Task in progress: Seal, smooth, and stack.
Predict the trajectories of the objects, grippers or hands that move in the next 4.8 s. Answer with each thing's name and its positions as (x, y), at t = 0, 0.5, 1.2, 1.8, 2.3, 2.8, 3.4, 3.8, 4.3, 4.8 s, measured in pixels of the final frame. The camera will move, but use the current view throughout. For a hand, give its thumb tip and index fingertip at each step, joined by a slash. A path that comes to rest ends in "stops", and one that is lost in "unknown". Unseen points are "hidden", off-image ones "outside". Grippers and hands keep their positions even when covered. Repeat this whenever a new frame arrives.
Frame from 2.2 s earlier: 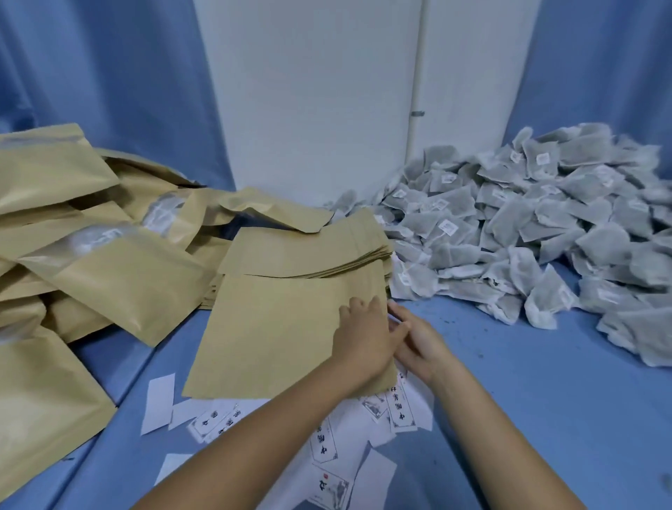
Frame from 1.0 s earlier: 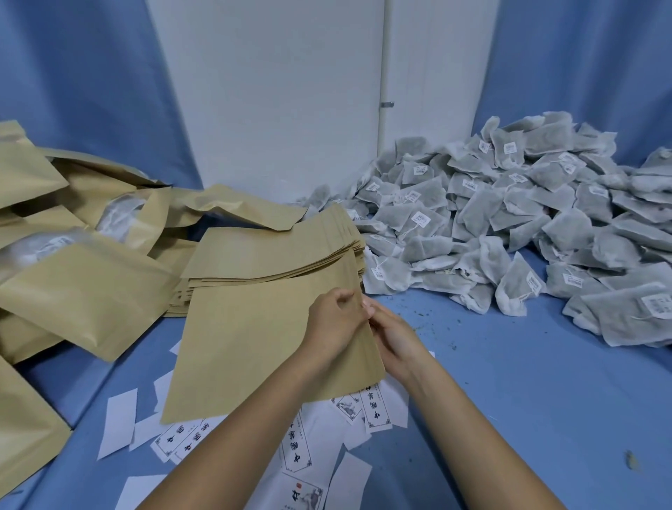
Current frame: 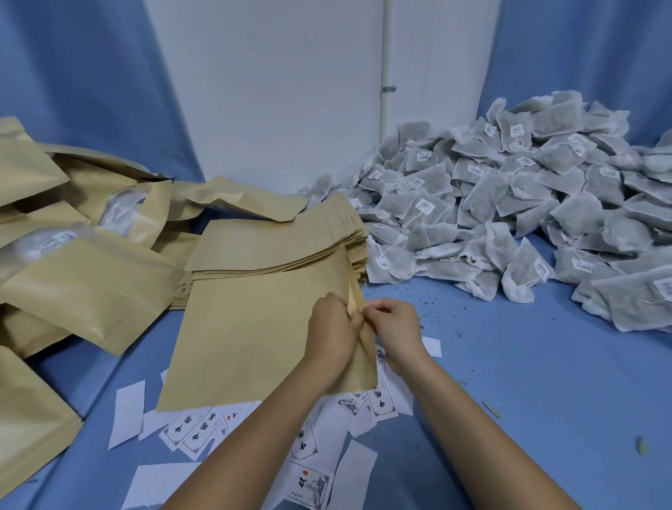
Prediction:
brown paper pouch: (268, 334) (274, 334) (270, 332) (274, 312) (294, 286) (300, 282) (290, 285) (257, 289) (252, 285) (268, 283)
handful of white sachets: (415, 261) (415, 261) (415, 261) (415, 261) (415, 261) (436, 237) (454, 204) (400, 248) (366, 236) hidden
left hand: (355, 310)/(346, 315) (364, 298)/(359, 318) (333, 293)/(341, 286) (393, 289)/(385, 296) (400, 244)/(364, 261) (391, 241)/(357, 261) (369, 228)/(354, 254) (343, 212)/(340, 236) (345, 210)/(334, 246) (326, 208)/(318, 241)
right hand: (364, 315)/(355, 311) (355, 310)/(353, 313) (375, 294)/(367, 291) unknown

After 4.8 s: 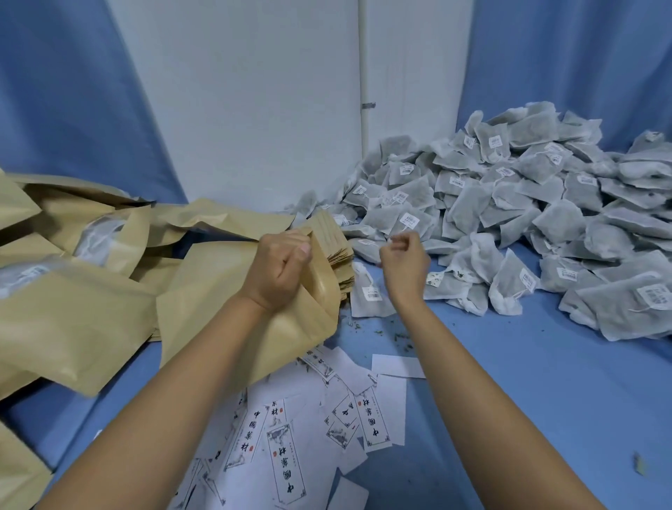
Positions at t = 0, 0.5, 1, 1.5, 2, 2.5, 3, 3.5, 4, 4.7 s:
brown paper pouch: (247, 315) (272, 320) (263, 323) (228, 337) (254, 335) (248, 330) (247, 337) (246, 346) (238, 345) (235, 258)
handful of white sachets: (443, 284) (419, 286) (367, 264) (361, 292) (333, 289) hidden hidden hidden hidden hidden
white sachet: hidden hidden hidden hidden (357, 319) (395, 303) (408, 300) stops
printed white label card: hidden (351, 374) (351, 374) (351, 374) (351, 374) (351, 374) (349, 342) (339, 294) hidden hidden
left hand: (304, 234)/(298, 269) (337, 242)/(325, 275) (328, 240)/(326, 269) (351, 251)/(341, 283) (301, 233)/(301, 261) (281, 227)/(279, 257) (292, 239)/(289, 272) (298, 243)/(292, 277) (288, 240)/(285, 268) (338, 293)/(341, 285)
right hand: (374, 250)/(376, 244) (425, 302)/(429, 277) (358, 280)/(353, 266) (334, 292)/(328, 294) (334, 289)/(326, 287) (415, 297)/(416, 285) (358, 327)/(359, 337) (338, 285)/(347, 297) (290, 294)/(286, 299) (326, 225)/(312, 237)

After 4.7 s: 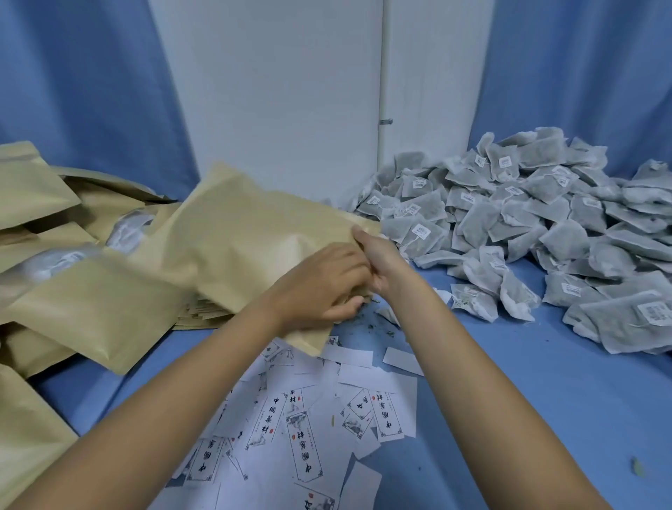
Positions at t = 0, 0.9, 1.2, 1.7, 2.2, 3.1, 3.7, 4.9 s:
brown paper pouch: (268, 252) (297, 262) (299, 261) (295, 256) (307, 261) (305, 259) (319, 260) (304, 264)
left hand: (362, 288)/(364, 282) (289, 314)/(271, 297) (290, 312)/(270, 292) (291, 310)/(270, 287) (300, 313)/(279, 289) (303, 308)/(282, 286) (311, 315)/(305, 308) (324, 316)/(307, 280)
right hand: (350, 228)/(336, 239) (362, 296)/(361, 296) (357, 298)/(358, 302) (346, 297)/(348, 300) (345, 300)/(349, 295) (325, 307)/(326, 304) (323, 313)/(329, 315) (337, 295)/(336, 293)

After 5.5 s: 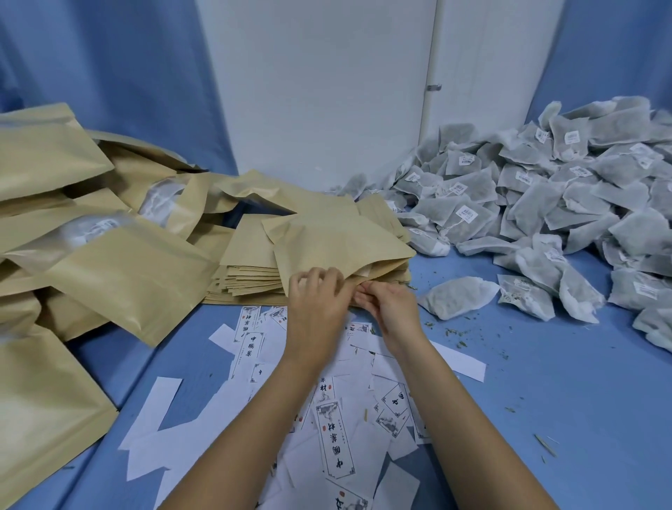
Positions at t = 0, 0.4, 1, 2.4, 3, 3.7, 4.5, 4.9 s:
brown paper pouch: (336, 244) (332, 245) (326, 247) (326, 255) (321, 252) (311, 240) (304, 235) (309, 243)
left hand: (333, 297)/(342, 289) (356, 320)/(358, 279) (359, 290)/(364, 259) (326, 307)/(316, 297) (323, 308)/(313, 296) (318, 303)/(306, 291) (314, 301)/(308, 285) (316, 301)/(311, 287)
right hand: (362, 287)/(356, 289) (369, 283)/(373, 287) (373, 287)/(376, 296) (396, 285)/(398, 286) (406, 279)/(412, 291) (382, 283)/(391, 292) (352, 297)/(350, 300) (343, 300)/(346, 304)

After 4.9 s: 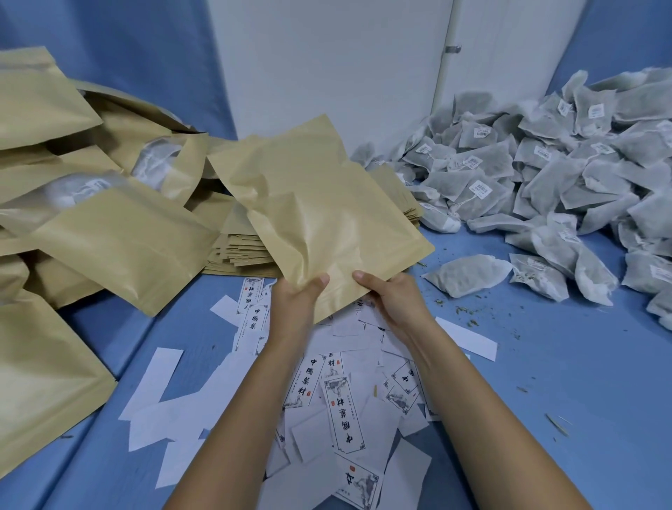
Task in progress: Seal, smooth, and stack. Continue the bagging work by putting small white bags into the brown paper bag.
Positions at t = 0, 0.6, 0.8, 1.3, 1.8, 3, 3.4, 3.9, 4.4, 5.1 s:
brown paper pouch: (320, 212) (318, 219) (315, 215) (311, 211) (311, 209) (260, 194) (165, 152) (24, 83) stops
brown paper pouch: (239, 221) (239, 221) (239, 221) (239, 221) (239, 221) (239, 221) (239, 221) (239, 221) (304, 204) (340, 307)
left hand: (325, 274)/(319, 260) (297, 259)/(310, 262) (299, 259)/(309, 260) (301, 259)/(315, 263) (304, 260)/(320, 262) (182, 221)/(195, 217) (7, 181)/(26, 179) (2, 115)/(43, 151) (250, 228)/(242, 198) (383, 338)/(381, 305)
right hand: (354, 274)/(356, 278) (342, 283)/(345, 291) (337, 286)/(340, 291) (325, 294)/(322, 297) (313, 302)/(315, 302) (298, 221)/(302, 222) (171, 180)/(179, 167) (5, 151)/outside (301, 245)/(329, 222) (437, 295)/(421, 276)

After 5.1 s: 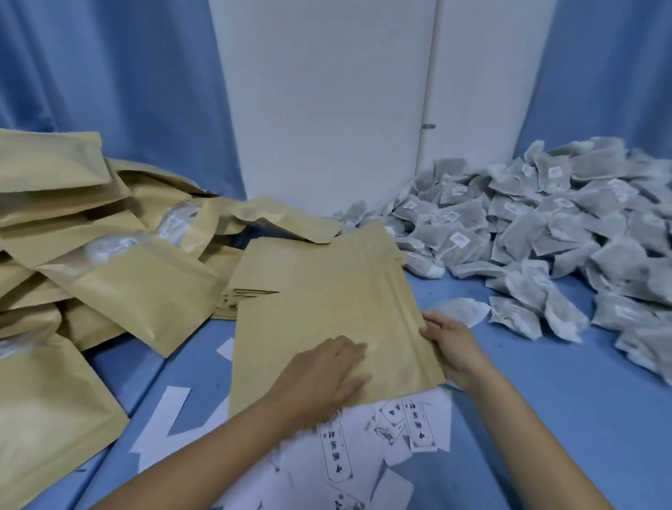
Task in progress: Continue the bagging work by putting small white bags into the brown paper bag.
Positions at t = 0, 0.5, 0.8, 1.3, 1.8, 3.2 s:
brown paper pouch: (331, 342) (333, 345) (335, 343) (337, 316) (352, 308) (349, 310)
left hand: (370, 371)/(369, 343) (417, 316)/(403, 328) (416, 318)/(402, 330) (397, 312)/(387, 330) (407, 307)/(409, 301) (444, 237)/(409, 263)
right hand: (420, 333)/(405, 317) (416, 330)/(404, 314) (422, 329)/(408, 313) (431, 324)/(427, 330) (435, 298)/(424, 292) (389, 281)/(378, 268)

